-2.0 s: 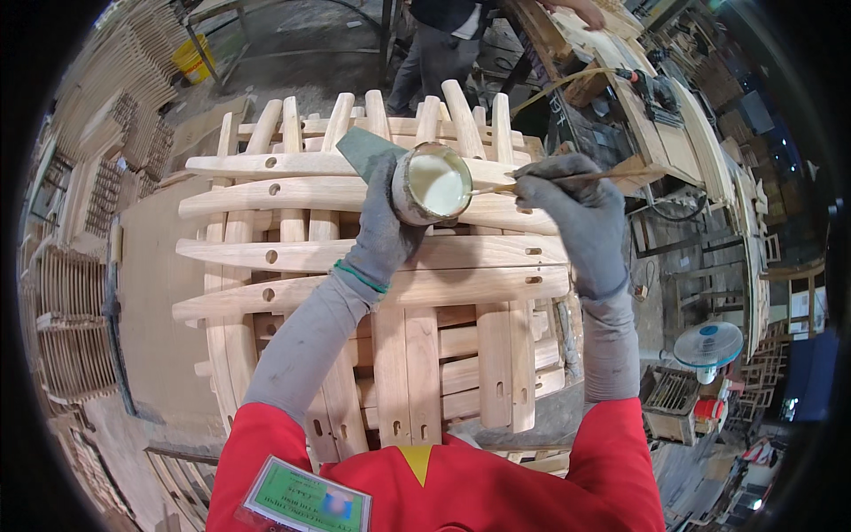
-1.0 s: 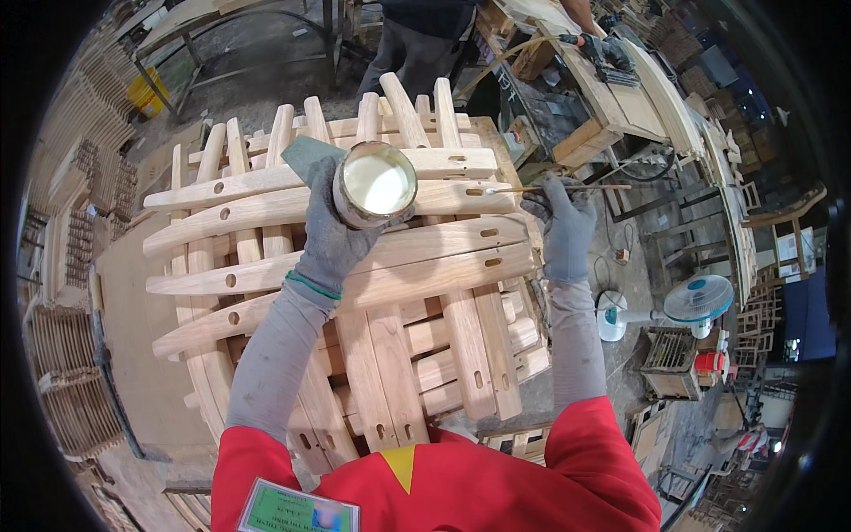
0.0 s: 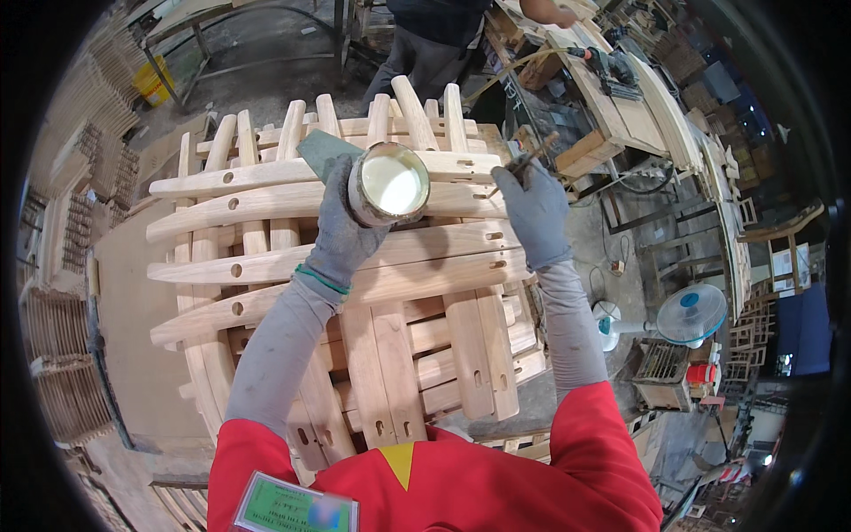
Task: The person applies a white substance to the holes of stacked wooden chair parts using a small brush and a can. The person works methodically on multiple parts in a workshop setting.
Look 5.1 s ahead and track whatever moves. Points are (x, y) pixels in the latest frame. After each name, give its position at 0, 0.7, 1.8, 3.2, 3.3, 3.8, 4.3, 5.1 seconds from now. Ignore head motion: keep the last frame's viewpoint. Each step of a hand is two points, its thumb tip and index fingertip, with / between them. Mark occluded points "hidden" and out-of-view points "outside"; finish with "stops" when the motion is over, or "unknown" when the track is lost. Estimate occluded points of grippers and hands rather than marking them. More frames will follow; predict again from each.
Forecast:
can of white glue: (390, 185) (401, 187) (405, 218) (422, 224) (423, 223) (417, 225) stops
thin wooden brush: (523, 164) (507, 190) (559, 225) (543, 236) (530, 232) (515, 225) (561, 256) (541, 242)
green sandpaper sheet: (324, 153) (337, 152) (335, 196) (349, 194) (352, 193) (345, 191) (349, 193) (348, 185)
left hand: (339, 163)/(380, 152) (355, 164)/(389, 157) (354, 201)/(395, 182) (368, 203)/(404, 189) (374, 205)/(406, 190) (402, 232)/(382, 193) (382, 226)/(392, 193) (364, 201)/(391, 182)
right hand: (499, 171)/(510, 173) (457, 200)/(461, 186) (554, 217)/(550, 214) (502, 237)/(505, 228) (492, 238)/(492, 226) (524, 217)/(508, 213) (563, 247)/(555, 247) (510, 249)/(516, 249)

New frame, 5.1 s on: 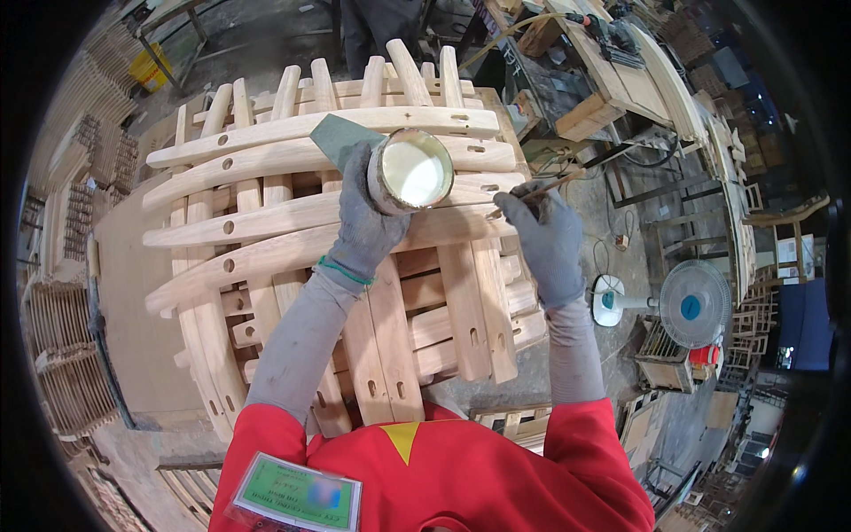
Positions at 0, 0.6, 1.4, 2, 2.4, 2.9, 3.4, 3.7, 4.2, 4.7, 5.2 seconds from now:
can of white glue: (411, 172) (289, 278) (207, 302) (177, 300) (170, 317) (184, 292) (193, 285) (195, 286) (188, 284) (194, 284) (197, 285)
thin wooden brush: (539, 193) (431, 343) (244, 302) (203, 389) (214, 371) (226, 294) (227, 229) (218, 241) (232, 251) (210, 259) (259, 213)
green sandpaper sheet: (342, 138) (202, 242) (158, 283) (140, 297) (126, 300) (142, 292) (154, 296) (156, 298) (150, 298) (156, 298) (158, 297)
left hand: (357, 153)/(385, 135) (223, 261)/(260, 226) (172, 292)/(192, 264) (141, 303)/(163, 261) (134, 313)/(152, 272) (149, 297)/(167, 260) (160, 296)/(174, 260) (161, 299)/(175, 261) (154, 298)/(173, 259) (155, 298)/(178, 258) (161, 296)/(183, 260)
right hand: (507, 200)/(513, 200) (367, 345)/(373, 313) (227, 311)/(234, 286) (208, 382)/(184, 380) (219, 379)/(208, 359) (232, 299)/(234, 275) (213, 250)/(223, 241) (204, 257)/(216, 251) (221, 266)/(226, 249) (208, 256)/(209, 233) (261, 196)/(260, 195)

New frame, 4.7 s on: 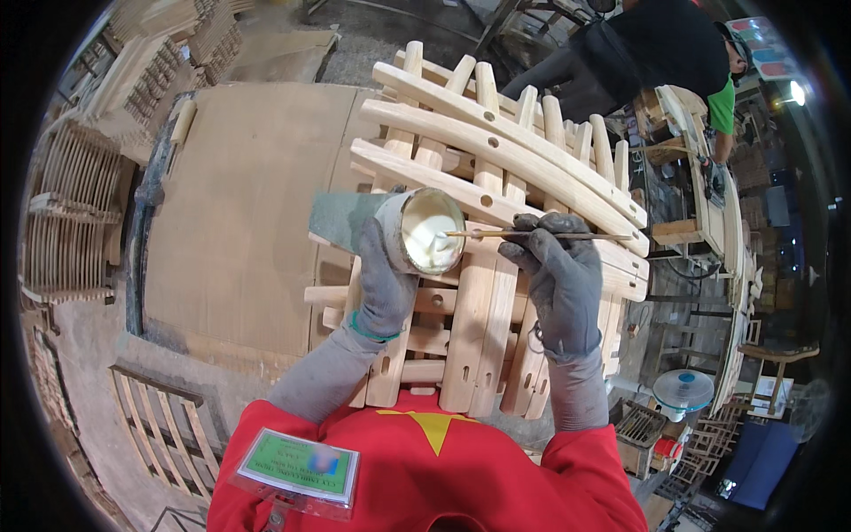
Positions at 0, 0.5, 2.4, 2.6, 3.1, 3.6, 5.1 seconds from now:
can of white glue: (423, 231) (421, 233) (372, 290) (364, 287) (369, 288) (373, 293) (367, 286)
thin wooden brush: (537, 235) (555, 216) (557, 270) (539, 271) (538, 266) (511, 262) (511, 264)
green sandpaper sheet: (343, 218) (345, 218) (326, 274) (316, 277) stops
left hand: (353, 220)/(398, 192) (361, 222)/(402, 197) (339, 277)/(384, 256) (338, 275)/(381, 255) (332, 272)/(386, 255) (327, 278)/(381, 258) (317, 274)/(377, 254)
right hand: (545, 234)/(547, 216) (571, 208)/(562, 204) (518, 311)/(527, 281) (511, 311)/(517, 281) (498, 314)/(507, 284) (489, 316)/(477, 298) (498, 317)/(482, 300)

